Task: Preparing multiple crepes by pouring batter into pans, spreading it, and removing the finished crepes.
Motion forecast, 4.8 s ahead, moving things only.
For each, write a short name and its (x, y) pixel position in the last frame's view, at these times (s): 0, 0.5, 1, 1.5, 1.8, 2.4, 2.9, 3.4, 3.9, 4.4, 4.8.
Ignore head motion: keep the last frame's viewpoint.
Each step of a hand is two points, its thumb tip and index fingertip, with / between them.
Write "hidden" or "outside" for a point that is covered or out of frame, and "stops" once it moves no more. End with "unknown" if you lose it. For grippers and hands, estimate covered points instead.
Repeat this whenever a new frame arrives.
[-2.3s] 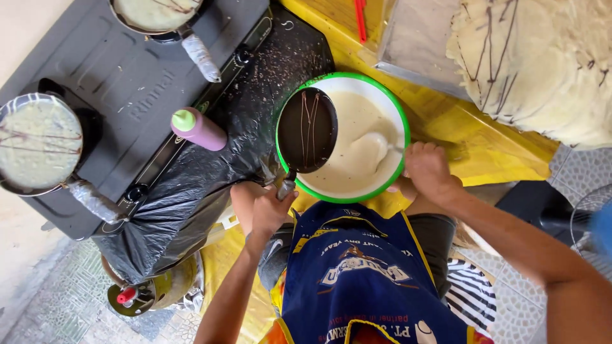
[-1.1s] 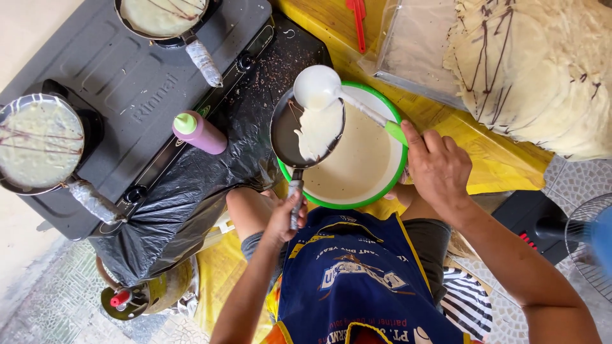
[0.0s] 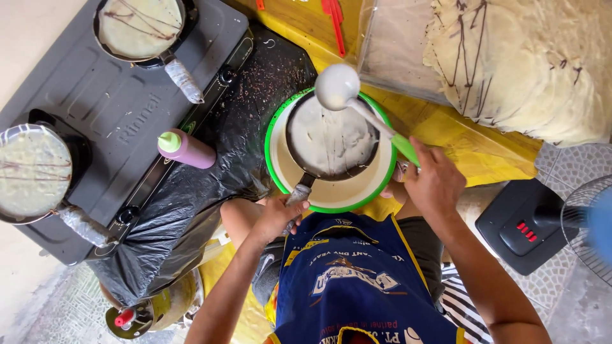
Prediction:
small black frying pan with wrapped handle: (333, 135) (337, 133) (311, 127) (314, 124) (318, 131) (332, 129) (312, 135) (324, 148) (306, 151) (240, 58) (145, 20)
small black frying pan with wrapped handle: (141, 24) (141, 24) (141, 24) (141, 24) (141, 24) (141, 24) (141, 24) (141, 24) (141, 24) outside (321, 14)
ladle with green handle: (371, 118) (379, 130) (389, 128) (387, 119) (385, 111) (354, 130) (381, 153) (372, 190) (377, 196) stops
left hand: (310, 203)/(302, 212) (315, 207)/(307, 215) (291, 196)/(279, 207) (296, 195)/(286, 208) (299, 198)/(288, 211) (306, 196)/(300, 205) (281, 199)/(261, 206) (285, 197)/(270, 205) (304, 209)/(299, 223) (244, 130)/(249, 148) (175, 64)/(192, 77)
right hand: (413, 165)/(413, 140) (432, 175)/(426, 155) (431, 175)/(435, 153) (420, 168)/(422, 147) (412, 159)/(419, 140) (393, 171)/(395, 152) (410, 186)/(410, 170) (385, 201)/(386, 197) (335, 134)/(335, 127) (153, 38)/(151, 49) (378, 101)/(354, 95)

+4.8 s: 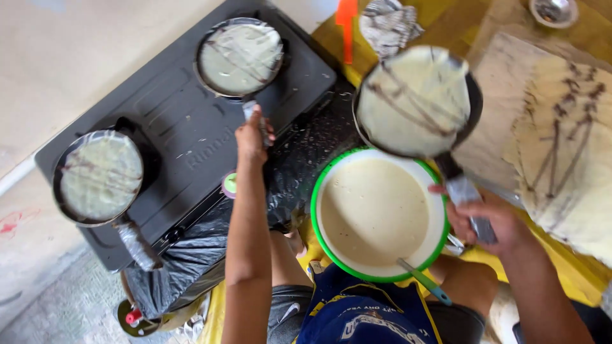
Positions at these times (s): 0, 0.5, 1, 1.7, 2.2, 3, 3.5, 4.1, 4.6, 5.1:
small black frying pan with wrapped handle: (417, 102) outside (609, 148) (182, 209) (196, 232) (395, 234) (224, 194) (252, 206) (345, 194) (354, 193)
ladle with green handle: (417, 274) (417, 274) (417, 274) (417, 274) (417, 274) (417, 274) (417, 274) (423, 256) (428, 240) (446, 245)
purple squeeze bottle with green cap: (229, 185) (229, 185) (229, 185) (251, 190) (268, 193) (468, 276) (329, 195) (287, 189) (256, 185) (256, 185)
left hand: (257, 106)/(268, 120) (326, 213)/(355, 239) (337, 243)/(357, 260) (266, 297)/(265, 289) (239, 315)/(239, 334) (368, 308)/(356, 310) (261, 295)/(255, 302) (273, 305)/(266, 314) (321, 257)/(304, 264) (326, 247)/(309, 252)
right hand: (459, 210)/(431, 190) (553, 281)/(575, 278) outside (293, 222)/(289, 238) (255, 199)/(277, 165) (436, 279)/(458, 245) (315, 203)/(334, 164) (330, 231)/(334, 213) (444, 255)/(447, 255) (490, 280)/(494, 260)

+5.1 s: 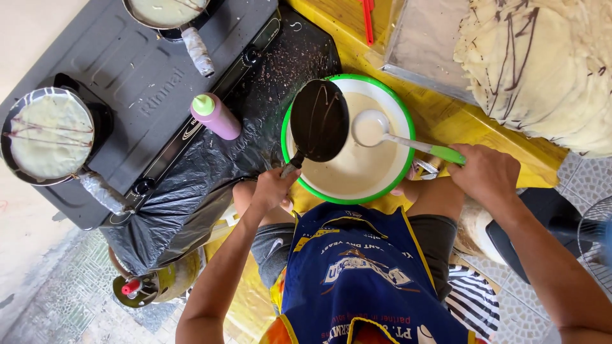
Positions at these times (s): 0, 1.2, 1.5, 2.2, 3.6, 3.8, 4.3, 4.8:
small black frying pan with wrapped handle: (319, 120) (332, 95) (349, 136) (372, 133) (340, 119) (340, 131) (354, 143) (329, 141)
ladle with green handle: (406, 142) (363, 133) (382, 124) (392, 120) (396, 173) (385, 180) (378, 192) (384, 198)
left hand: (300, 175)/(285, 185) (323, 169)/(329, 186) (325, 173)/(319, 191) (337, 200)/(334, 213) (311, 204)/(304, 205) (297, 191)/(281, 192) (295, 192)/(293, 198) (306, 193)/(292, 197)
right hand: (449, 165)/(452, 148) (427, 172)/(414, 152) (423, 161)/(426, 139) (434, 165)/(436, 144) (416, 193)/(414, 175) (406, 195)/(403, 186) (390, 202)/(388, 191) (244, 209)/(237, 196)

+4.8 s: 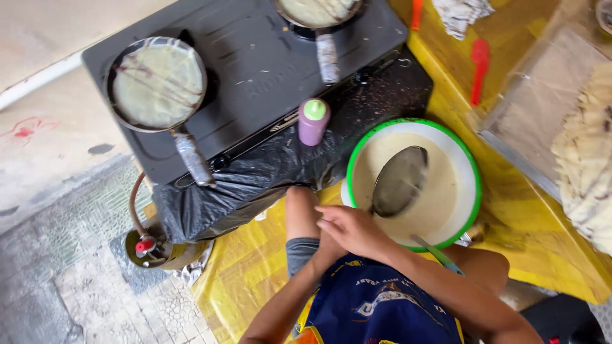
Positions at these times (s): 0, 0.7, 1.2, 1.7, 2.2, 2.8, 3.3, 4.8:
small black frying pan with wrapped handle: (400, 182) (316, 93) (159, 82) (153, 86) stops
small black frying pan with wrapped handle: (157, 84) (136, 55) (390, 115) outside outside (249, 142) (268, 170) (156, 172)
purple squeeze bottle with green cap: (313, 121) (313, 121) (313, 121) (313, 121) (313, 121) (313, 121) (346, 130) (306, 128)
left hand: (363, 224)/(346, 222) (290, 188)/(292, 195) (179, 143)/(191, 154) (221, 204)/(258, 215) (296, 203)/(318, 219) (318, 244)/(309, 231) (282, 253)/(280, 270) (250, 264)/(252, 260)
right hand: (319, 224)/(314, 208) (173, 131)/(169, 140) (442, 224)/(412, 195) (593, 266)/outside (608, 245)/outside (339, 184)/(332, 211) (333, 133)/(358, 110) (294, 146)/(311, 115)

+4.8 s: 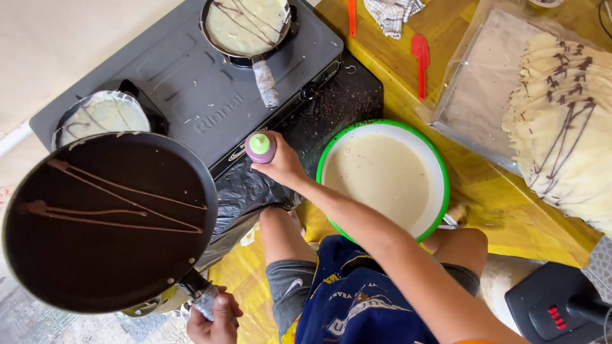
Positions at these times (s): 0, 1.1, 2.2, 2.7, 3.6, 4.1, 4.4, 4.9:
small black frying pan with wrapped handle: (110, 222) (361, 168) (364, 161) (402, 181) (414, 179) (384, 169) (390, 170) (395, 183)
ladle with green handle: hidden (461, 207) (436, 179) (432, 190) (449, 208) (450, 200) (428, 228) (419, 234)
left hand: (222, 295)/(226, 290) (325, 224)/(308, 228) (346, 228)/(352, 242) (368, 213)/(364, 235) (368, 240)/(360, 253) (350, 226)/(336, 239) (332, 214)/(315, 219) (348, 222)/(328, 226)
right hand: (253, 167)/(265, 133) (496, 226)/(502, 224) (489, 225)/(484, 205) (469, 232)/(474, 212) (494, 253)/(499, 238) (480, 251)/(493, 237) (453, 249)/(454, 241) (437, 246)/(433, 245)

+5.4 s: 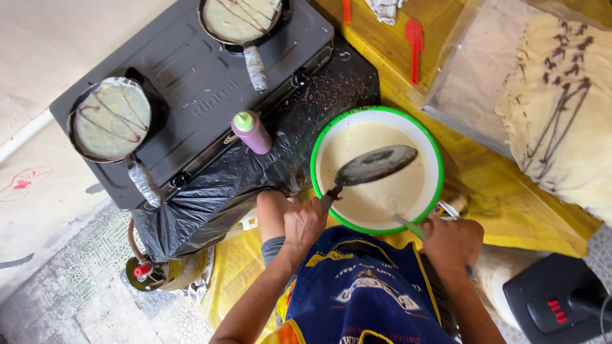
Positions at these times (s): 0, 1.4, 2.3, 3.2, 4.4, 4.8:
small black frying pan with wrapped handle: (241, 13) outside (590, 126) (287, 104) (375, 180) (384, 171)
small black frying pan with wrapped handle: (377, 165) (274, 14) (241, 25) stops
purple squeeze bottle with green cap: (251, 132) (251, 132) (251, 132) hidden (424, 187) (457, 230)
left hand: (329, 210)/(315, 210) (286, 79)/(294, 96) (328, 182)/(347, 202) (352, 219)/(343, 207) (352, 243)/(342, 247) (361, 238)/(349, 243)
right hand: (425, 223)/(429, 220) (395, 38)/(376, 28) (573, 224)/outside (350, 190)/(312, 194) (403, 201)/(417, 171) (427, 238)/(445, 212)

